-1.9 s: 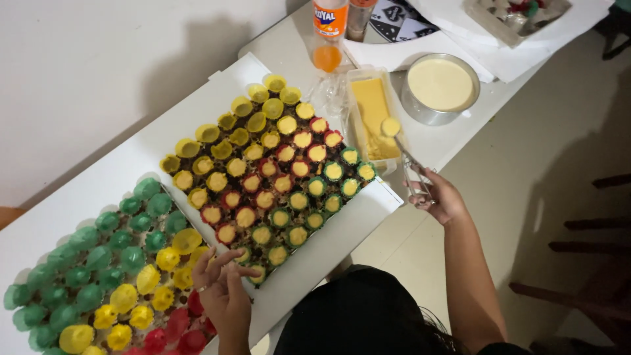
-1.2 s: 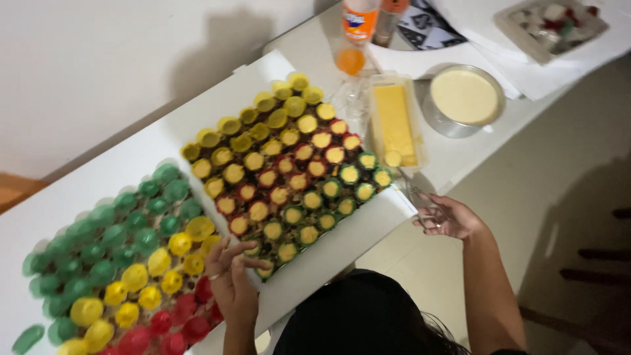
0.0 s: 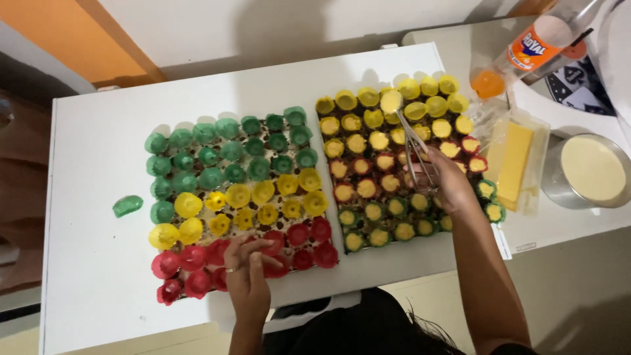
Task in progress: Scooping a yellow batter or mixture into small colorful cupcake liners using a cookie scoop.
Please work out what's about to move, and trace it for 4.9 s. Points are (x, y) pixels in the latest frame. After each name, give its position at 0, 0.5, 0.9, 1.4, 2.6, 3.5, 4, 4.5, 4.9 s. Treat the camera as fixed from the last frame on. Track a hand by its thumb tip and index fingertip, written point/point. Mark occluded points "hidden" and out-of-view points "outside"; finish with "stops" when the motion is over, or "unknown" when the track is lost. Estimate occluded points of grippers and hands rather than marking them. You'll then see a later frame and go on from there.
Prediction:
metal cookie scoop: (412, 141) (404, 138) (405, 135) (404, 134) (405, 145) (414, 144) (423, 131) stops
right hand: (431, 151)/(415, 148) (413, 158)/(419, 144) (413, 156)/(420, 145) (413, 154)/(416, 146) (422, 157)/(409, 157) (432, 156)/(416, 157) (437, 152)/(442, 145) (432, 151)/(438, 144) (432, 151)/(437, 144)

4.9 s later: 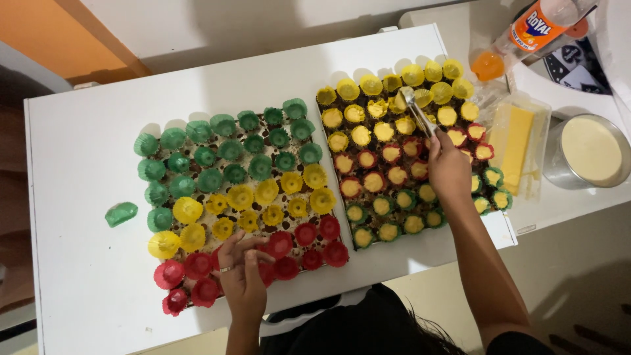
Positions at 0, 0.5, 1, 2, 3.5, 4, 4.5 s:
metal cookie scoop: (420, 116) (422, 113) (422, 125) (419, 128) (464, 154) (576, 282) (585, 242)
right hand: (434, 138)/(437, 131) (436, 136)/(438, 128) (442, 135)/(428, 145) (434, 140)/(430, 141) (482, 179)/(457, 173) (574, 306)/(553, 284) (582, 275)/(577, 264)

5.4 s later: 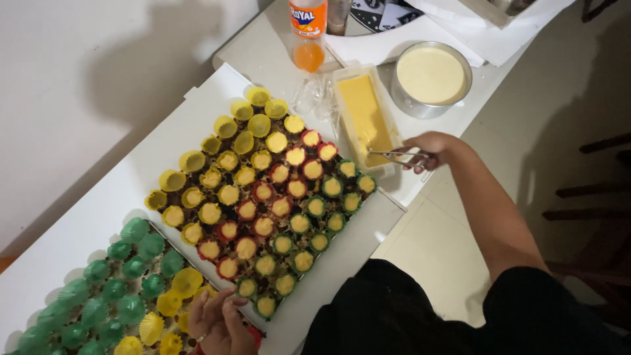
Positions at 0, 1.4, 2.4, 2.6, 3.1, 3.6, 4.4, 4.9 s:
metal cookie scoop: (394, 154) (406, 174) (406, 175) (405, 176) (406, 178) (410, 174) (343, 143) (284, 137)
left hand: (226, 303)/(206, 295) (248, 306)/(231, 294) (242, 307)/(232, 292) (236, 314)/(225, 298) (227, 320)/(217, 304) (227, 325)/(216, 309) (203, 325)/(195, 309) (239, 159)/(231, 156)
right hand: (405, 144)/(400, 156) (425, 180)/(410, 181) (422, 183)/(407, 187) (422, 182)/(408, 186) (422, 183)/(410, 190) (425, 183)/(410, 190) (369, 149)/(350, 156) (305, 137)/(291, 151)

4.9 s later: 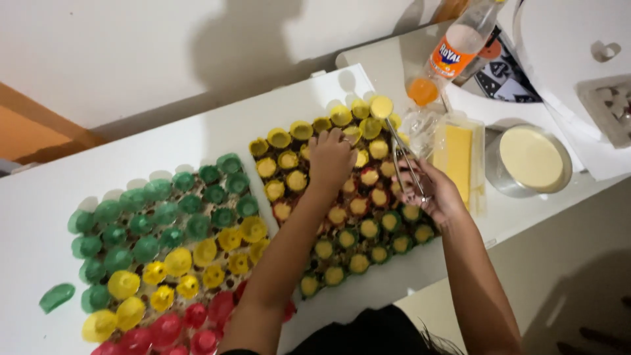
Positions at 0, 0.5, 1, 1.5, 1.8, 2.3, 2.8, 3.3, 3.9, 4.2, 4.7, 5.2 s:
metal cookie scoop: (402, 151) (393, 149) (385, 151) (387, 145) (382, 144) (381, 144) (380, 144) (380, 143) (378, 144) (377, 147) stops
left hand: (352, 152)/(346, 146) (337, 147)/(339, 147) (348, 152)/(342, 143) (336, 146)/(345, 139) (336, 148)/(340, 144) (333, 149)/(336, 145) (337, 144)/(341, 141) (341, 144)/(341, 145) (341, 145)/(340, 145) (338, 143)/(338, 141) (334, 141)/(343, 128) (327, 139)/(338, 134)
right hand: (424, 160)/(400, 165) (417, 155)/(396, 163) (405, 159)/(393, 163) (407, 156)/(396, 157) (403, 155)/(391, 161) (401, 157)/(391, 162) (398, 159)/(395, 162) (395, 159)/(395, 159) (392, 161)/(394, 161) (390, 162)/(393, 163) stops

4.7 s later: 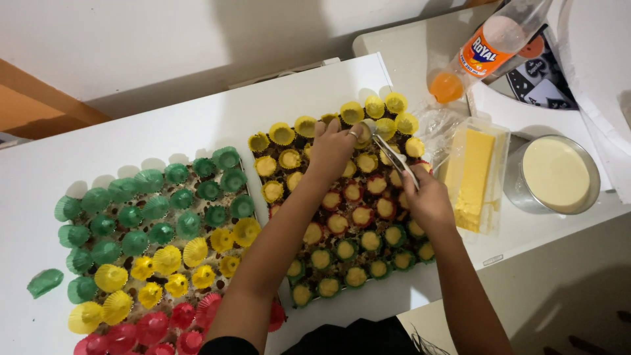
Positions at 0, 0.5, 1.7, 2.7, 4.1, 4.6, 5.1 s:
metal cookie scoop: (390, 153) (387, 154) (390, 154) (405, 148) stops
left hand: (345, 141)/(356, 128) (338, 138)/(350, 134) (178, 292)/(163, 281) (178, 292)/(163, 281) (183, 292)/(171, 278) (187, 292)/(173, 278) (249, 245)/(245, 235)
right hand: (404, 173)/(406, 173) (401, 176)/(405, 173) (402, 173)/(403, 171) (418, 167)/(413, 168) (408, 168)/(413, 173) (408, 169)/(416, 173) (414, 164)/(417, 171)

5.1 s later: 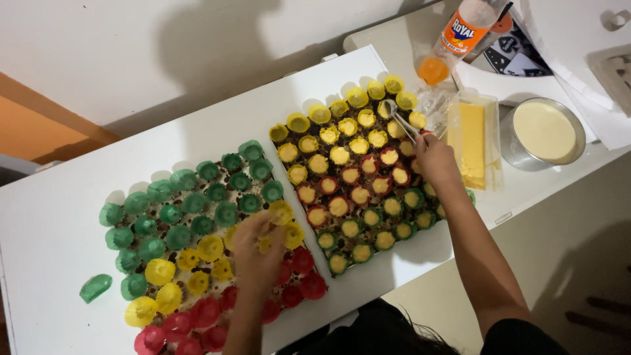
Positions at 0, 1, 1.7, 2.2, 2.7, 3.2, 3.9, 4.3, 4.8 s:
metal cookie scoop: (405, 126) (408, 132) (408, 130) (408, 127) (405, 126) (407, 121) (407, 126) (452, 137) (500, 172)
left hand: (282, 226)/(276, 217) (370, 113)/(363, 93) (365, 114)/(358, 88) (367, 113)/(361, 90) (361, 114)/(359, 89) (359, 114)/(359, 91) (366, 113)/(367, 104) (390, 124)/(389, 110) (391, 113)/(389, 113)
right hand: (416, 136)/(419, 143) (422, 137)/(420, 139) (422, 139)/(421, 142) (423, 141)/(424, 143) (421, 145)/(423, 142) (423, 142)/(426, 144) (427, 145)/(428, 149) (472, 150)/(456, 159) (520, 186)/(501, 193)

